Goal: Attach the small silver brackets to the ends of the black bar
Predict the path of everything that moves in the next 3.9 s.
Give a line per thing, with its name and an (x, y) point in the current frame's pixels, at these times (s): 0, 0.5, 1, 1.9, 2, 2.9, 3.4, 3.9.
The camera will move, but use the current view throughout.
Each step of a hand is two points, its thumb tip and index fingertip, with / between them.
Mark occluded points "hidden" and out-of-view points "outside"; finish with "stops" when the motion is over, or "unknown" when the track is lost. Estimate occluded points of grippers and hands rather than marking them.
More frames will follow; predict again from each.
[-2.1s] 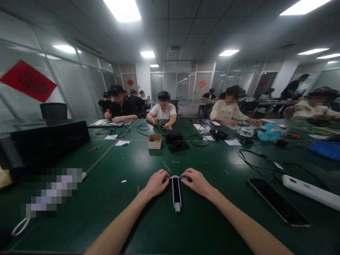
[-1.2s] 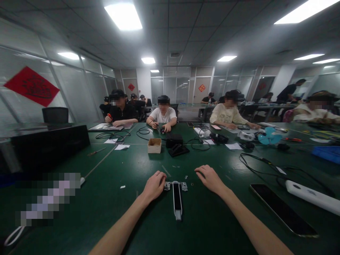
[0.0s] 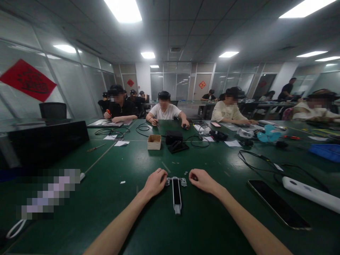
right hand: (190, 180)/(190, 180) (184, 180)/(181, 179) (184, 180)/(180, 178) (184, 181)/(181, 179) (184, 181)/(181, 180) (184, 181)/(181, 180) (183, 181)/(180, 179) (192, 172)/(189, 170)

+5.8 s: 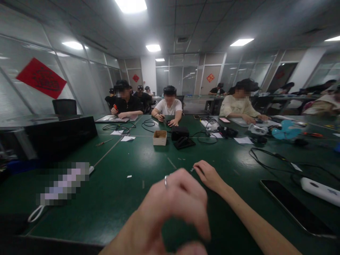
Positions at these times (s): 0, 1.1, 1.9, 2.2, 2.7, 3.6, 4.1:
left hand: (165, 226)/(166, 208) (174, 172)/(177, 170) (173, 176)/(177, 175) (174, 176)/(177, 175) (175, 175)/(177, 173) stops
right hand: (196, 167)/(193, 169) (188, 172)/(185, 170) (189, 175)/(189, 177) (190, 175)/(189, 177) (190, 175)/(188, 177) (196, 169)/(193, 165) (195, 169)/(194, 169)

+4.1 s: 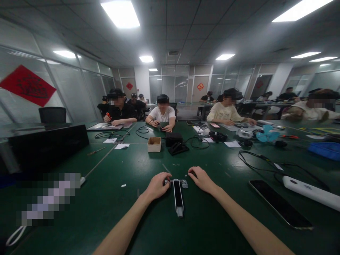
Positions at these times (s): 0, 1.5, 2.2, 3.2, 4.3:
right hand: (189, 174)/(188, 174) (183, 182)/(183, 182) stops

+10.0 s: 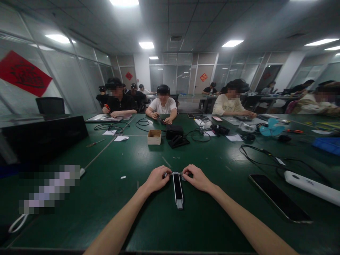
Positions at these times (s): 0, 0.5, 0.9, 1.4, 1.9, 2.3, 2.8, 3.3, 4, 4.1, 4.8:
left hand: (168, 176)/(172, 175) (168, 175)/(172, 175) (168, 175)/(172, 175) (168, 176)/(172, 175) (168, 176)/(172, 175) (168, 176)/(172, 176) (168, 176)/(172, 175) (167, 176)/(172, 174) (166, 175)/(170, 170) (165, 174)/(169, 168) (175, 176)/(177, 175)

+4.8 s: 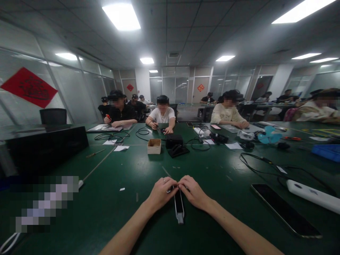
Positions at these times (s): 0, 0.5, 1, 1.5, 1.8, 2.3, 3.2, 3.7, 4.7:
left hand: (176, 188)/(177, 187) (168, 188)/(169, 188) (168, 188)/(169, 187) (169, 187)/(169, 187) (169, 187)/(170, 187) (169, 187)/(169, 186) (168, 186)/(169, 182) (167, 187)/(169, 181) (168, 180)/(169, 179)

